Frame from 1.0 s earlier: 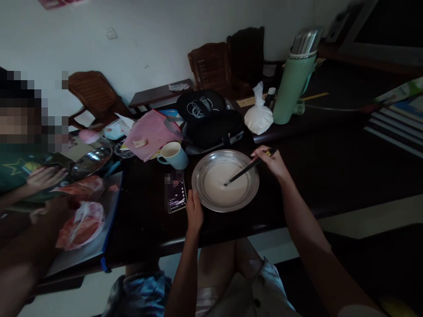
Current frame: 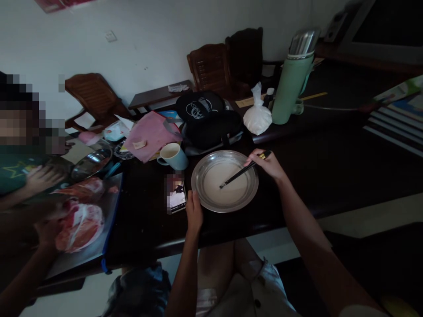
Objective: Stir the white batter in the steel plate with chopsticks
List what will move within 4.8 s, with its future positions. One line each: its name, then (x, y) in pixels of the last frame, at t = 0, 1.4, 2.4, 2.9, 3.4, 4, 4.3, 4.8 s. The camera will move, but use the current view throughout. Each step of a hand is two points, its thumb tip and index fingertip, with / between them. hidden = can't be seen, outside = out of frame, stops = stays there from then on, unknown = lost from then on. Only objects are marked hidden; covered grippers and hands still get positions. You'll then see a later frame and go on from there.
right hand: (249, 156)/(247, 161) (249, 156)/(247, 161) (249, 155)/(246, 158) (250, 154)/(247, 158) (250, 154)/(248, 158) (256, 148)/(253, 154) (247, 155)/(245, 162) (248, 155)/(245, 161)

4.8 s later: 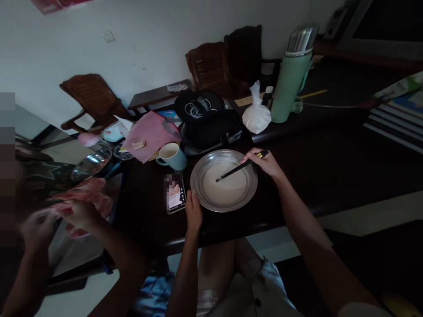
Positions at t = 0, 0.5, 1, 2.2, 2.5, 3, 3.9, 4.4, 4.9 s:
right hand: (248, 154)/(245, 160) (247, 155)/(245, 159) (248, 154)/(246, 159) (254, 149)/(251, 155) (249, 154)/(246, 158) stops

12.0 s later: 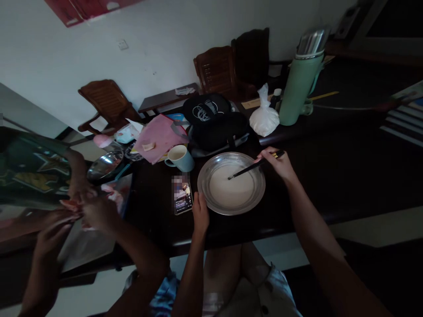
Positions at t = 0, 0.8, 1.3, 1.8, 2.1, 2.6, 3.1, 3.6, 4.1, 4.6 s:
pair of black chopsticks: (255, 165) (246, 171) (247, 169) (249, 167) (252, 172) (248, 173) (248, 172) (248, 172) (248, 171) (248, 168)
right hand: (260, 153)/(257, 159) (253, 160)/(250, 166) (254, 159)/(251, 164) stops

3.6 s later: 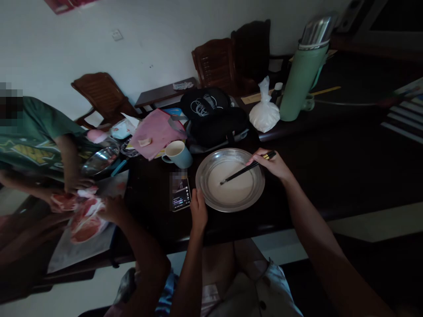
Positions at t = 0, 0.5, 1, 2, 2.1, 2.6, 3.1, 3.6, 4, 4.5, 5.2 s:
pair of black chopsticks: (247, 168) (247, 167) (247, 164) (251, 162) (256, 162) (257, 165) (255, 168) (253, 169) (256, 167) (254, 169) (253, 161)
right hand: (254, 156)/(252, 162) (254, 156)/(251, 162) (255, 154)/(252, 160) (258, 151)/(255, 157) (261, 149)/(258, 155) (261, 149)/(258, 156) (259, 152)/(256, 159) (258, 153)/(255, 160) (260, 151)/(257, 158) (259, 152)/(256, 159) (260, 150)/(257, 156)

